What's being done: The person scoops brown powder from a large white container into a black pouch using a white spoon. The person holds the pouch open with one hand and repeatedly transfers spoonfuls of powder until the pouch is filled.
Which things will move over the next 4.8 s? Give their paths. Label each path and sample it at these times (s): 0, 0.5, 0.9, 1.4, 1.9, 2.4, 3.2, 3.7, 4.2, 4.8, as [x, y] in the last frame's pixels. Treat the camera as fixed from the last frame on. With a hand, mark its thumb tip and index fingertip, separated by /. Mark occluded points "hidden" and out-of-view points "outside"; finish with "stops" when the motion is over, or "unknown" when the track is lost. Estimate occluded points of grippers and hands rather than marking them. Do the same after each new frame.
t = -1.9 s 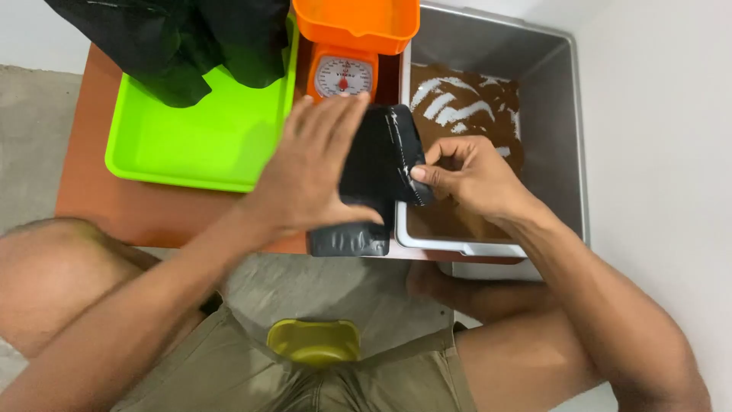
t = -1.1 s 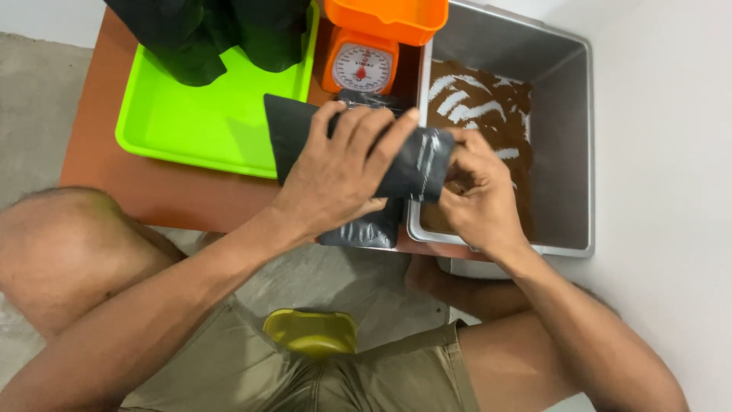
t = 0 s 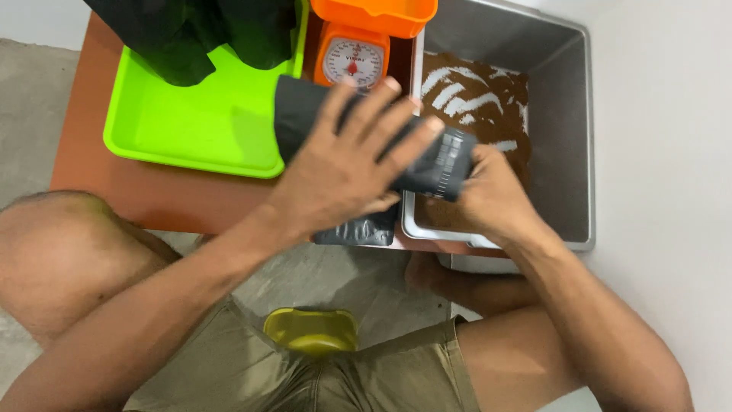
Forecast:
black pouch: [375, 140] [355, 148] [377, 130] [381, 138] [388, 139] [390, 140] [393, 149] stops
white long-handled spoon: hidden [468, 191] [502, 110] [520, 123] [541, 121] [475, 118] [525, 114] [535, 122] [483, 120] [495, 126]
left hand: [402, 207]/[435, 124] [375, 190]/[386, 112] [384, 171]/[412, 95] [386, 177]/[405, 103] [399, 181]/[409, 101] [404, 179]/[412, 99] [411, 189]/[420, 115] stops
right hand: [416, 181]/[414, 172] [493, 237]/[464, 206] [539, 98]/[519, 109] [563, 88]/[545, 112] [593, 80]/[566, 104] [527, 116]/[504, 119] [582, 76]/[556, 96] [585, 77]/[564, 99] [528, 117]/[509, 121] [540, 99]/[537, 115]

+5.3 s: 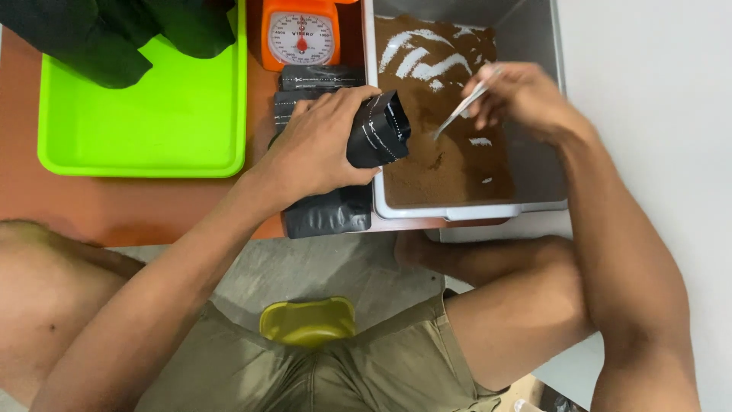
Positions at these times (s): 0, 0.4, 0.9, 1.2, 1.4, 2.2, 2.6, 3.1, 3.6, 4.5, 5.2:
black pouch: [357, 134] [355, 135] [356, 134] [356, 134] [354, 134] [352, 120] [353, 120] [355, 130] [356, 131] [356, 116] [358, 123]
white long-handled spoon: [463, 106] [510, 73] [526, 36] [456, 100] [491, 61] [518, 70] [502, 48] [484, 76] [443, 126] [473, 88] [425, 131]
left hand: [379, 174]/[378, 95] [379, 176]/[377, 92] [378, 178]/[376, 90] [379, 177]/[377, 92] [378, 177]/[376, 91] [377, 164]/[371, 73] [379, 163]/[374, 73] [382, 173]/[376, 87] [383, 174]/[376, 87] [381, 157]/[376, 70] [380, 159]/[387, 83]
right hand: [479, 69]/[467, 97] [576, 1]/[554, 40] outside/[577, 22] [479, 84]/[468, 95] [551, 29]/[532, 49] outside/[559, 40] [577, 21]/[558, 42] [526, 46]/[508, 61] [457, 106]/[445, 120] [542, 83]/[513, 93] [432, 133]/[424, 139]

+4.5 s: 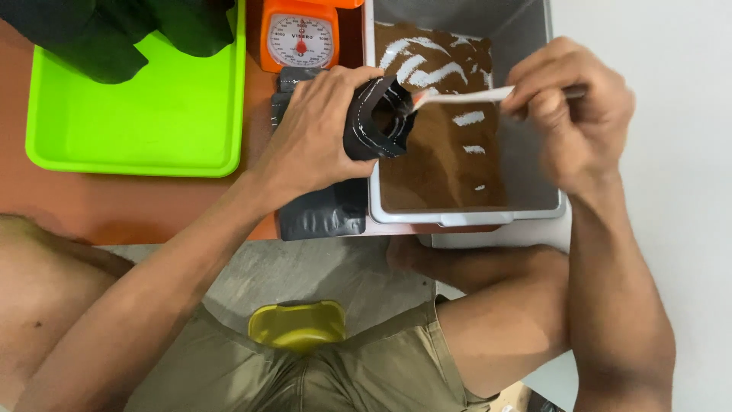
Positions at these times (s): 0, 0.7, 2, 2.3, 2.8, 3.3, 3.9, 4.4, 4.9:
black pouch: [357, 119] [358, 126] [359, 138] stops
white long-handled spoon: [475, 96] [426, 137] [501, 92] [492, 113] [501, 90] [469, 100] [473, 113] [501, 109] [505, 93]
left hand: [380, 161]/[379, 75] [379, 163]/[389, 87] [373, 176]/[380, 101] stops
right hand: [543, 94]/[513, 103] [434, 139]/[424, 145] [534, 39]/[519, 71] [508, 53]/[499, 90] [530, 43]/[519, 67] [469, 105]/[468, 102] [470, 110]/[483, 114] [510, 59]/[506, 89] [522, 39]/[513, 70]

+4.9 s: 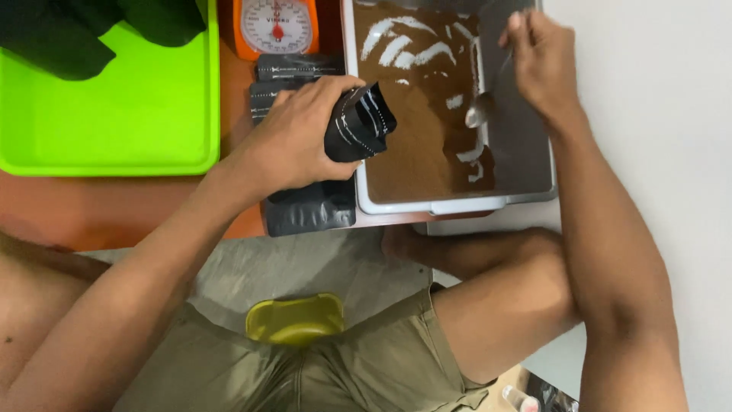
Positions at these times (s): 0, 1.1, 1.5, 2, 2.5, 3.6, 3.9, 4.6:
white long-handled spoon: [496, 73] [462, 69] [480, 63] [482, 86] [483, 69] [431, 93] stops
left hand: [361, 168]/[363, 87] [364, 167]/[364, 88] [363, 168]/[365, 92] [367, 169]/[368, 88] [373, 169]/[365, 83] [370, 165]/[371, 80] [358, 166]/[376, 78] [376, 168]/[370, 88]
right hand: [513, 15]/[504, 48] [494, 38]/[477, 54] [519, 33]/[499, 48] [496, 51]/[480, 79] [538, 17]/[507, 44] [464, 78]/[449, 95] [461, 82]/[432, 95] [457, 69]/[445, 87]

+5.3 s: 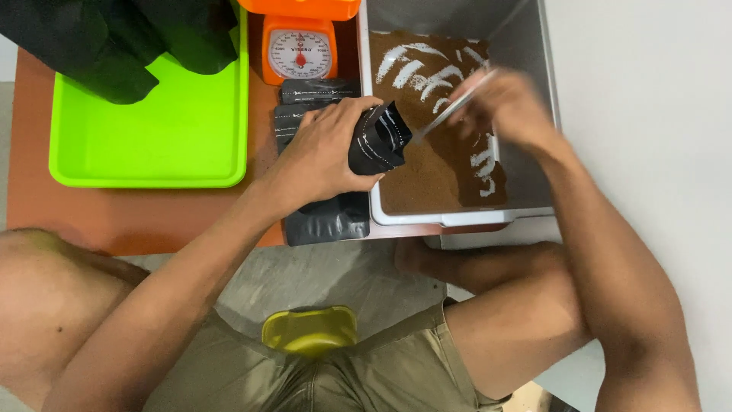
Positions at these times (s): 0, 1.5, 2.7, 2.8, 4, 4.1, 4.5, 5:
white long-handled spoon: [451, 110] [484, 74] [441, 111] [452, 103] [425, 108] [432, 98] [437, 101] [459, 78]
right hand: [476, 87]/[455, 99] [539, 27]/[513, 55] [460, 99]/[446, 119] [474, 77]/[454, 97] [458, 91]/[439, 102] [469, 90]/[449, 96] [488, 71]/[472, 80] [492, 51]/[471, 70]

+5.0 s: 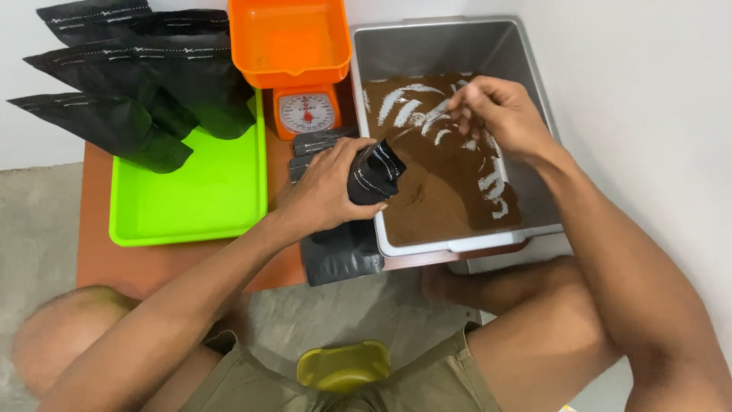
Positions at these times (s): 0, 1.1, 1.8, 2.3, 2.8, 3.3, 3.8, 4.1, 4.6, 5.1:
white long-handled spoon: [441, 114] [453, 128] [415, 146] [450, 132] [425, 158] [436, 145] [453, 111] [413, 160] [447, 139] [469, 125]
right hand: [466, 88]/[452, 105] [473, 87]/[461, 109] [439, 127]/[426, 138] [476, 103]/[460, 118] [445, 130]/[439, 147] [445, 117]/[437, 138] [493, 61]/[478, 85] [440, 171]/[429, 168] [394, 206]/[391, 205] [501, 68]/[483, 93]

